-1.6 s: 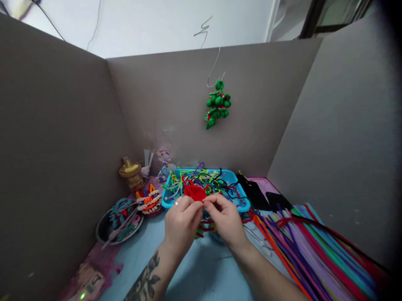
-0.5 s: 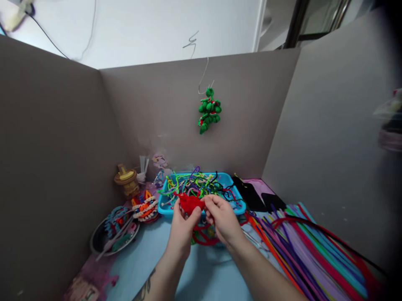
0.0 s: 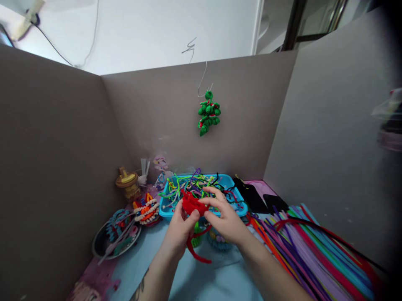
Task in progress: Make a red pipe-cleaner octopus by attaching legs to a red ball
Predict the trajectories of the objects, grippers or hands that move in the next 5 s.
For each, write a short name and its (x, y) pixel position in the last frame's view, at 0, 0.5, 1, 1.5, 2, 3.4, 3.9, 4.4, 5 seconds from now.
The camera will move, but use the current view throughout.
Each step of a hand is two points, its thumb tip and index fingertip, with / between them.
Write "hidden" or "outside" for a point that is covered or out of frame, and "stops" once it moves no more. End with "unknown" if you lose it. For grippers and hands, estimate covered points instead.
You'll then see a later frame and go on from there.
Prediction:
red pipe-cleaner octopus: (193, 205) (191, 207) (193, 213) (200, 215) (201, 222) (204, 218) (205, 214) (200, 213) (192, 203)
left hand: (199, 208)/(195, 202) (200, 218)/(181, 193) (193, 216)/(193, 202) (194, 214)/(196, 212) (193, 219)/(197, 225) (197, 220)/(203, 221) (195, 218)/(188, 199) (203, 219)/(197, 199) (198, 214)/(183, 192)
right hand: (207, 212)/(197, 204) (199, 214)/(197, 213) (201, 218)/(197, 223) (202, 213)/(201, 217) (198, 217)/(201, 222) (204, 214)/(203, 221) (205, 209)/(208, 214) (208, 210)/(204, 214) (208, 208)/(205, 212)

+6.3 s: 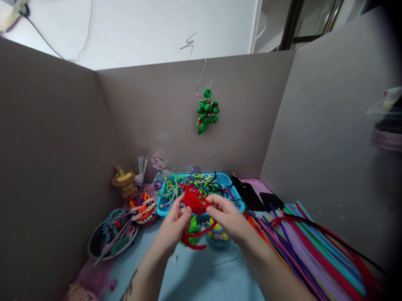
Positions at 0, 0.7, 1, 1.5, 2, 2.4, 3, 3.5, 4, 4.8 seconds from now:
red pipe-cleaner octopus: (195, 201) (192, 198) (194, 199) (192, 197) (199, 202) (196, 200) (196, 201) (198, 208) (198, 213) (194, 208)
left hand: (192, 205)/(189, 195) (187, 202)/(185, 190) (192, 205)/(190, 193) (191, 203)/(196, 216) (195, 210)/(192, 229) (194, 206)/(188, 227) (192, 205)/(193, 227) (190, 207)/(192, 201) (195, 212)/(197, 212) (198, 217)/(198, 223)
right hand: (205, 208)/(206, 211) (203, 206)/(204, 205) (205, 203)/(206, 206) (207, 200)/(205, 194) (214, 194)/(212, 196) (209, 202)/(207, 200) (209, 200)/(207, 200) (206, 202)/(206, 207) (203, 206)/(204, 211) (197, 215)/(199, 219)

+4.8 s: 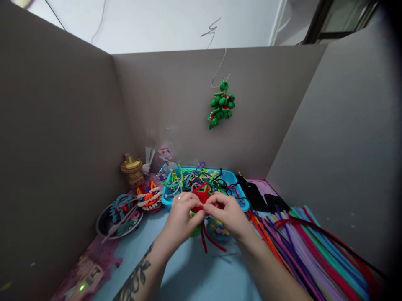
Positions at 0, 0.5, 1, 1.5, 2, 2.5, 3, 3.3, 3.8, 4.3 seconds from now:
left hand: (204, 209)/(204, 214) (201, 208)/(202, 214) (201, 208)/(203, 213) (199, 209)/(202, 213) (197, 210)/(199, 213) (198, 212)/(201, 216) (193, 211)/(195, 213) (194, 212)/(197, 214) (197, 211)/(187, 181) (202, 202)/(187, 182)
right hand: (204, 206)/(205, 210) (206, 205)/(201, 203) (206, 205)/(200, 207) (205, 207)/(199, 206) (203, 209)/(198, 208) (204, 209)/(199, 205) (204, 210)/(198, 207) (205, 210)/(202, 214) (211, 198)/(208, 204) (213, 192)/(204, 198)

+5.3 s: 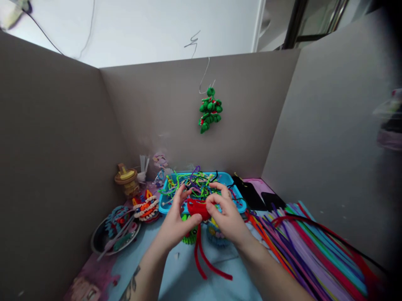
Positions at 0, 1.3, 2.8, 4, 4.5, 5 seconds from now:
red pipe-cleaner octopus: (198, 209) (190, 220) (191, 202) (190, 205) (196, 210) (193, 216)
left hand: (200, 213)/(186, 186) (186, 221)/(181, 221) (196, 216)/(197, 221) (191, 220)/(193, 220) (198, 218)/(196, 211) (191, 225)/(184, 217)
right hand: (207, 203)/(207, 209) (205, 212)/(201, 216) (201, 209)/(202, 221) (199, 213)/(199, 221) (206, 201)/(204, 207) (212, 200)/(209, 205)

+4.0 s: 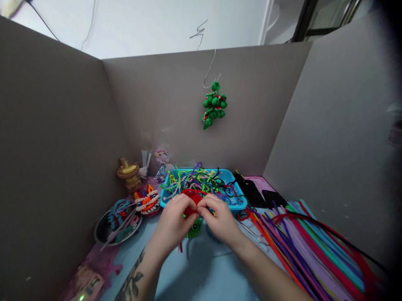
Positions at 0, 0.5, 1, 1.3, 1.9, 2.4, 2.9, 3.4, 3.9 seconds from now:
red pipe-cleaner octopus: (192, 200) (198, 205) (194, 211) (194, 212) (191, 211) (197, 216) (200, 220) (202, 224) (201, 217)
left hand: (193, 214)/(195, 214) (199, 213)/(198, 206) (193, 219)/(186, 211) (192, 222)/(185, 212) (196, 216)/(196, 212) (194, 202)/(195, 208) (195, 198)/(193, 208) (199, 206)/(199, 216) (202, 219)/(199, 204)
right hand: (200, 207)/(200, 216) (208, 196)/(206, 202) (214, 196)/(211, 200) (210, 200)/(208, 202) (211, 195)/(205, 197) (205, 207)/(202, 208) (202, 205)/(207, 209) (201, 204)/(205, 206) (206, 200)/(204, 201)

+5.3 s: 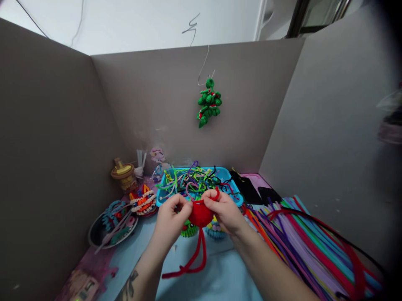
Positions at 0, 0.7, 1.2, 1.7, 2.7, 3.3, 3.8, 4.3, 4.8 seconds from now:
red pipe-cleaner octopus: (200, 213) (198, 212) (196, 213) (197, 213) (199, 206) (194, 207) (198, 212) (196, 209) (194, 210)
left hand: (191, 203)/(186, 213) (194, 204)/(193, 203) (193, 204)/(192, 201) (194, 207)/(195, 204) (200, 215)/(194, 191) (196, 212)/(193, 194) (197, 209)/(200, 213) (192, 207)/(194, 212) (184, 198)/(190, 202)
right hand: (203, 198)/(206, 203) (200, 202)/(201, 197) (199, 203)/(201, 204) (199, 201)/(201, 202) (206, 192)/(209, 201) (203, 195)/(204, 199) (204, 205)/(200, 209) (203, 201)/(201, 206) (201, 199)/(201, 206)

